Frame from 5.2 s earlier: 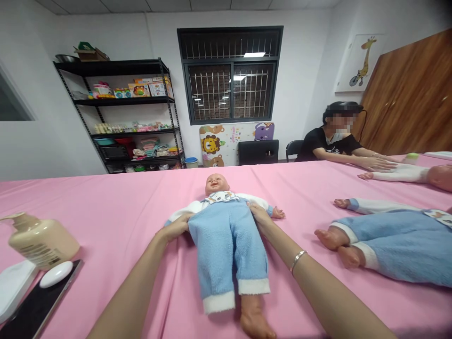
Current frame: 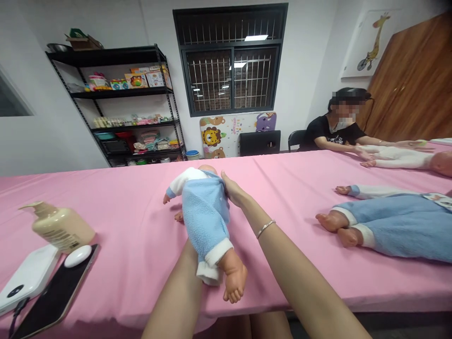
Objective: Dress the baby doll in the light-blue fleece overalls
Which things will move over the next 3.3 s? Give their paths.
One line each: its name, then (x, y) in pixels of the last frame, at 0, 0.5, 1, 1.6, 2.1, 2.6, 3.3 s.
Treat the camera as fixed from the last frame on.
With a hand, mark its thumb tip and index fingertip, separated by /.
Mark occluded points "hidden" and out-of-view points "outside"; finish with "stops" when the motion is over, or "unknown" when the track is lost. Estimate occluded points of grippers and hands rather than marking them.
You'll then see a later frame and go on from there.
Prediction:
baby doll in white top with blue cuffs: (198, 184) (198, 183) (222, 187) (229, 189) stops
light-blue fleece overalls: (206, 217) (205, 215) (233, 219) (235, 225) (231, 223) stops
right hand: (218, 169)/(210, 180) (224, 178)/(216, 196) (207, 167)/(213, 150) (238, 190)/(247, 176) (258, 182)/(261, 179) unknown

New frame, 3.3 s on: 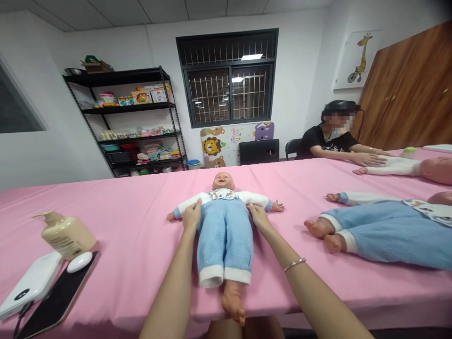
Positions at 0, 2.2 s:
baby doll in white top with blue cuffs: (224, 197) (53, 210)
light-blue fleece overalls: (225, 232) (82, 216)
left hand: (200, 199)/(202, 208) (156, 209)/(164, 197)
right hand: (247, 203)/(244, 211) (232, 217)/(232, 221)

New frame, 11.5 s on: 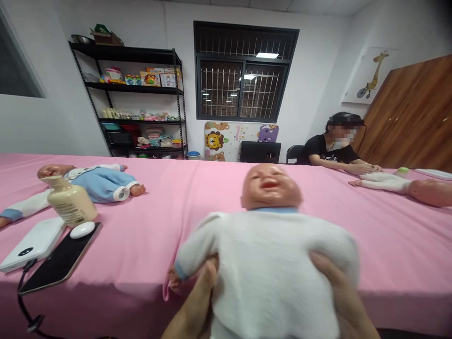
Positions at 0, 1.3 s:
baby doll in white top with blue cuffs: (272, 273) (225, 201)
left hand: (216, 257)/(238, 250) (214, 184)/(210, 186)
right hand: (303, 240)/(289, 220) (237, 188)/(239, 187)

